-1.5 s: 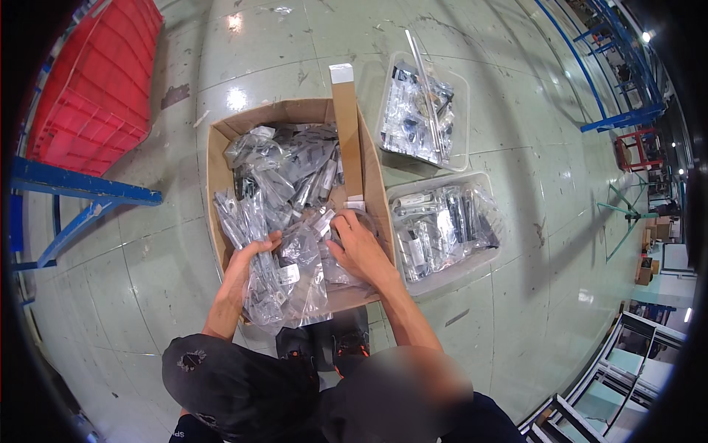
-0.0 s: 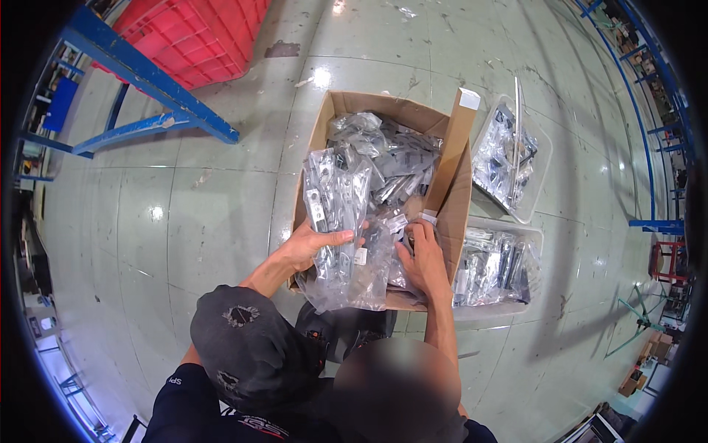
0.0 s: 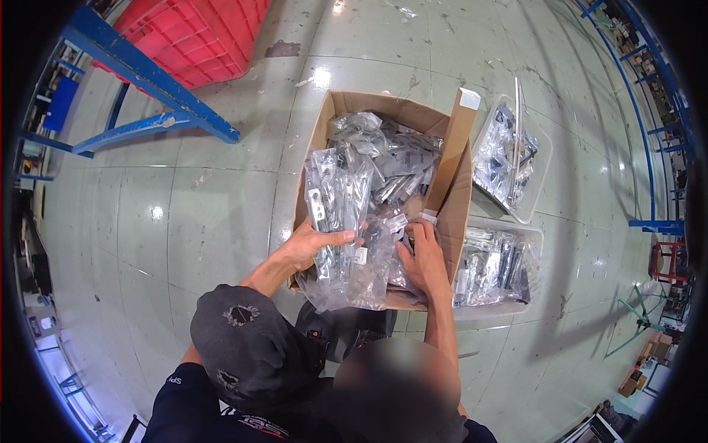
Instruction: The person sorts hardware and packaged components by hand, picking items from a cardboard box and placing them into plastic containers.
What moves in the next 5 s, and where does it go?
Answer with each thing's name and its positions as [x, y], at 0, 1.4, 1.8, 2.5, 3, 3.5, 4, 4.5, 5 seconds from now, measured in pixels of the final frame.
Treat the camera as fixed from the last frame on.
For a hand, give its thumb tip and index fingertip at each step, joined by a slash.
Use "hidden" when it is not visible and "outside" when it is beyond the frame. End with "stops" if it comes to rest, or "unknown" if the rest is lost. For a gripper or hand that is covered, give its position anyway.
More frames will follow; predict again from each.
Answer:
bundle of long bagged metal bars: [335, 221] [329, 225] [328, 226] [335, 227] [333, 233] [323, 235] [316, 231] [319, 231] [313, 228]
clear labelled bag of hinges: hidden [407, 177] [414, 189] [419, 216] [406, 223] [492, 273] [512, 296] [484, 298] [473, 278]
left hand: [353, 235]/[358, 214] [350, 219]/[348, 218] [350, 219]/[347, 220] [354, 235]/[365, 221] [348, 243]/[357, 224] [335, 239]/[339, 220] [328, 224]/[330, 207] [331, 227]/[332, 210] [324, 224]/[327, 205]
right hand: [402, 245]/[411, 229] [406, 148]/[395, 161] [424, 194]/[418, 178] [446, 215]/[427, 192] [443, 199]/[410, 192] [451, 282]/[450, 237] [506, 303]/[504, 274] [473, 299]/[486, 284] [450, 283]/[460, 271]

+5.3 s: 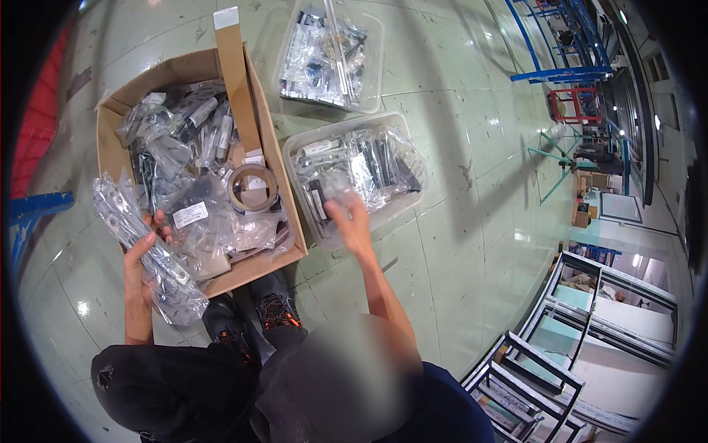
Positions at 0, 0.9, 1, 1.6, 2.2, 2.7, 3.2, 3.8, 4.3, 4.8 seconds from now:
bundle of long bagged metal bars: [146, 246] [133, 250] [134, 251] [133, 251] [131, 253] [136, 250] [133, 253] [135, 251] stops
small bagged metal hinge: hidden [220, 131] [221, 130] [218, 150] [227, 192] hidden hidden hidden hidden hidden
clear bag of silver and dark hinges: hidden hidden hidden [196, 115] [196, 115] [204, 116] [204, 133] [216, 162] [223, 142] [225, 151]
right hand: [328, 206]/[341, 187] [206, 147]/[232, 125] [207, 149]/[234, 122] [213, 159]/[215, 155] [224, 197]/[233, 182] [202, 131]/[210, 118] [210, 127]/[209, 123] [230, 147]/[224, 141] [269, 128]/[242, 123] [271, 137]/[244, 131]

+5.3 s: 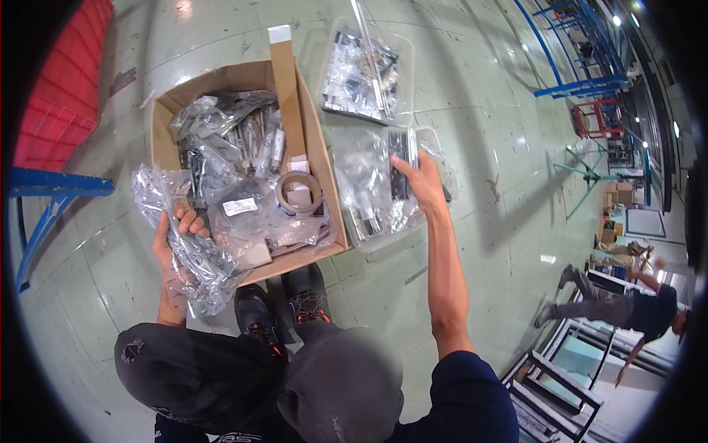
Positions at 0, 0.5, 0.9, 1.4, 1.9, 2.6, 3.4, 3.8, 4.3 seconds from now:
bundle of long bagged metal bars: [184, 240] [176, 238] [176, 241] [178, 234] [197, 229] [210, 230] [197, 237] [193, 236] [171, 244]
clear bag of silver and dark hinges: [389, 168] [401, 181] [401, 181] [401, 181] [401, 181] [401, 181] hidden hidden hidden
clear labelled bag of black and silver hinges: hidden [210, 154] [224, 156] [259, 132] [205, 203] [254, 222] [363, 190] [382, 205] [354, 201]
left hand: [164, 209]/[180, 214] [160, 215]/[177, 219] [152, 229]/[171, 224] [171, 220]/[185, 212] [213, 220]/[210, 189] [235, 228]/[230, 210] [218, 225]/[218, 221] [209, 225]/[210, 220] [166, 240]/[172, 232]
right hand: [394, 160]/[397, 156] [352, 158]/[354, 154] [232, 145]/[236, 144] [342, 100]/[299, 95] [285, 154]/[261, 152] [265, 233]/[261, 217] [369, 202]/[369, 174] [397, 206]/[400, 190] [295, 157]/[303, 122]

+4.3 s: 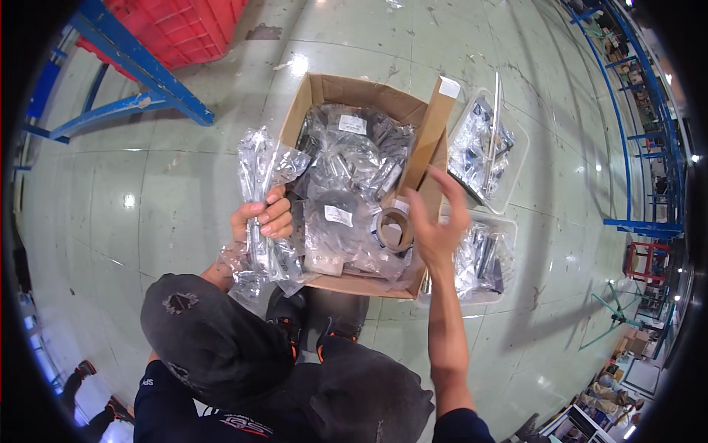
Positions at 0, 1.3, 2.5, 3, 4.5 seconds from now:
bundle of long bagged metal bars: [261, 213] [283, 258] [280, 260] [285, 261] [291, 260]
large Schuco bag of dark parts: [350, 133] [239, 208] [231, 208] [234, 204] [232, 201]
clear labelled bag of black hinges: hidden [317, 142] [359, 157] [458, 195] [471, 289]
left hand: [259, 206]/[268, 202] [237, 202]/[275, 190] [230, 197]/[265, 190] [264, 193]/[287, 193] [254, 228]/[264, 234]
right hand: [412, 198]/[434, 172] [306, 149]/[327, 138] [397, 154]/[392, 144] [509, 185]/[483, 152] [493, 285]/[486, 264]

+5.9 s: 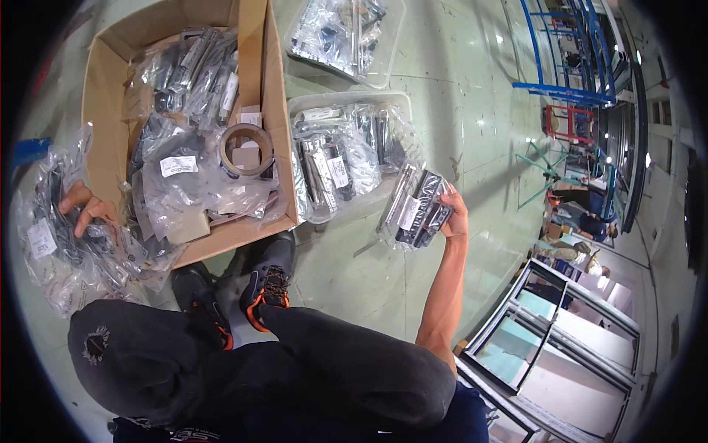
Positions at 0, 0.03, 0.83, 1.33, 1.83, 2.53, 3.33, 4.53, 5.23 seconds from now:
bundle of long bagged metal bars: [142, 257] [142, 257] [145, 258] [144, 262] hidden hidden [125, 250] [133, 250] [131, 242]
clear labelled bag of black hinges: [417, 207] [418, 204] [422, 180] [412, 158] [406, 144] stops
bunch of bagged silver hinges: [199, 75] [199, 75] [199, 75] [199, 75] [199, 75] [199, 75] [205, 70] [161, 122] [145, 133]
right hand: [443, 196]/[436, 184] [444, 192]/[436, 180] [448, 162]/[446, 156] [426, 143]/[433, 146] [392, 123]/[393, 117] [320, 160]/[346, 142] [150, 95]/[157, 67] [191, 88]/[211, 107] [162, 97]/[161, 83]

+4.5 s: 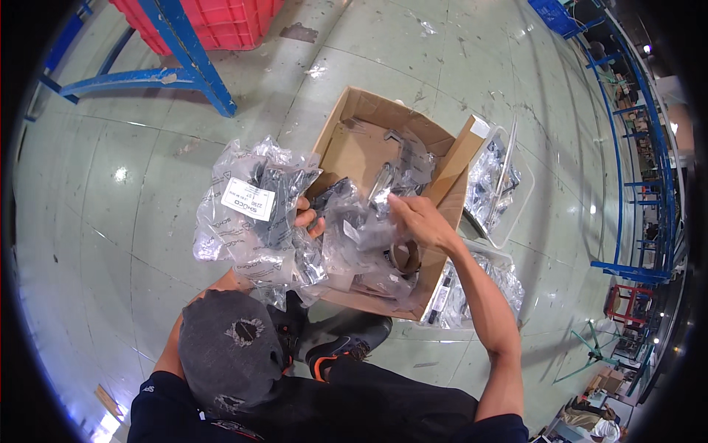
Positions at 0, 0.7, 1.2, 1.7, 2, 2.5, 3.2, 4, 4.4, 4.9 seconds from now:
large Schuco bag of dark parts: [254, 208] [253, 209] [258, 213] [269, 211] [266, 211] [269, 211] [271, 211] [265, 213] [258, 210] [251, 199]
small flat metal plate: [391, 136] [391, 136] [380, 137] [378, 139] [361, 147] [383, 178] hidden hidden hidden hidden
clear bag of dark hinges: [415, 164] [415, 164] [415, 164] [415, 164] [415, 164] [415, 164] [396, 157] [403, 195] [440, 198] [465, 311]
left hand: [262, 203]/[290, 197] [271, 201]/[292, 198] [271, 209]/[293, 206] [288, 205]/[304, 207] [271, 201]/[303, 208] [269, 202]/[311, 210] [257, 203]/[287, 206] [281, 205]/[309, 206] [312, 226]/[331, 231] [371, 272]/[380, 280]
right hand: [396, 189]/[396, 208] [356, 170]/[358, 158] [367, 147]/[380, 140] [374, 150]/[376, 142] [381, 145]/[367, 134] [375, 184]/[377, 164] [426, 138]/[415, 145] [401, 157]/[402, 169] [456, 191]/[446, 178] [470, 304]/[466, 298]

